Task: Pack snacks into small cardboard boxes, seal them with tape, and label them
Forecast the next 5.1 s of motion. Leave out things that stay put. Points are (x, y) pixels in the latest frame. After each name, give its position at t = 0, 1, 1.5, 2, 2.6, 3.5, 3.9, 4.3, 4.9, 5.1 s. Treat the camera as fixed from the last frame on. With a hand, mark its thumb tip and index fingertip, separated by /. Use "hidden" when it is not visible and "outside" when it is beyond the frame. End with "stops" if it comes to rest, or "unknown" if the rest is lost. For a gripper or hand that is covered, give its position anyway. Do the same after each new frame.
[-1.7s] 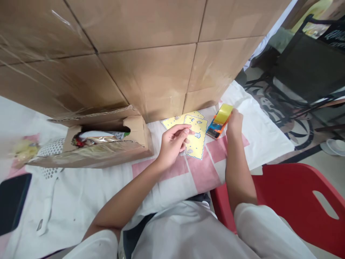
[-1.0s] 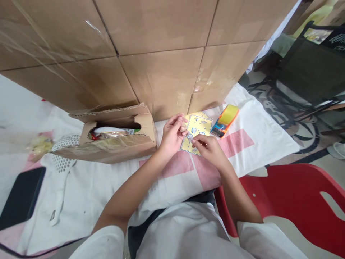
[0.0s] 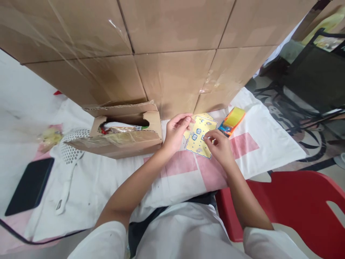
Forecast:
small cardboard box with white and gold snack packs: (121, 133) (121, 133) (127, 131) (133, 134) (132, 135) (128, 133) (129, 133) (125, 132) stops
strip of clear tape: (198, 128) (162, 154) (158, 132) (153, 106) (144, 125) stops
left hand: (191, 118)/(193, 116) (161, 160)/(162, 152) (122, 146)/(100, 126) (130, 130)/(133, 122) (137, 136)/(130, 121) (146, 146)/(148, 141) (145, 145)/(148, 146) (151, 150)/(155, 155) (174, 162)/(177, 167) (183, 159)/(186, 163)
right hand: (204, 137)/(204, 140) (160, 153)/(164, 158) unknown

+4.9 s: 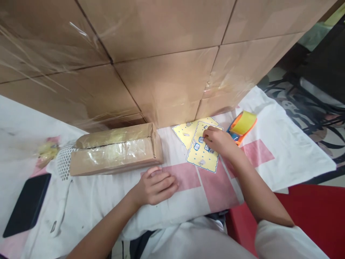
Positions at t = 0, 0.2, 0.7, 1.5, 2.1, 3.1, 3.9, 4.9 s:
small blue and white sticker: hidden hidden (196, 146) (190, 151) (191, 149) (189, 152) (190, 155) (194, 144)
left hand: (173, 181)/(175, 188) (183, 178)/(186, 182) (189, 159)/(193, 161) (188, 151)/(187, 153) (185, 151)/(187, 151) (188, 154)/(188, 157) stops
right hand: (207, 138)/(205, 140) (207, 137)/(206, 141) (198, 147)/(197, 146) (194, 152)/(191, 145) (193, 152)/(194, 147) (191, 153)/(190, 154) (195, 156)/(194, 162) (200, 145)/(200, 150)

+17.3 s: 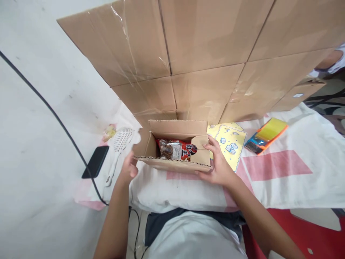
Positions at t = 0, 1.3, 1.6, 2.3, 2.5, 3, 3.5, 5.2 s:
orange and blue tape dispenser with yellow roll: (266, 135) (266, 135) (265, 134) (264, 130) (263, 129) (255, 130) (258, 127) (267, 136)
small cardboard box with red snack pack: (174, 147) (177, 146) (177, 139) (170, 141) stops
left hand: (133, 174)/(142, 142) (178, 159)/(175, 141) (187, 152)/(180, 129) (249, 141)/(245, 145) (249, 142)/(247, 145) (250, 142)/(249, 147) (247, 138)/(245, 144) (255, 161)/(255, 161)
right hand: (196, 170)/(203, 146) (288, 136)/(293, 135) unknown

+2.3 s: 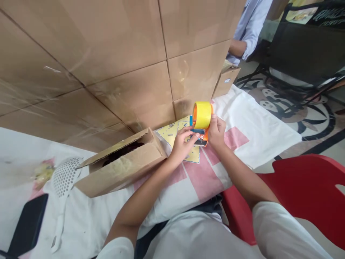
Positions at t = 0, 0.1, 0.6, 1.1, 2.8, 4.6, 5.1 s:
orange and blue tape dispenser with yellow roll: (201, 122) (201, 121) (195, 124) (198, 120) (209, 125) hidden (198, 131)
left hand: (198, 133)/(198, 137) (199, 133)/(199, 137) (199, 134)/(200, 138) (196, 130)/(196, 136) (207, 150)/(208, 149) (205, 137)/(206, 139) (205, 139)/(208, 140)
right hand: (212, 114)/(209, 127) (214, 115)/(211, 128) (200, 122)/(197, 124) (197, 122)/(197, 118) (226, 106)/(216, 112) unknown

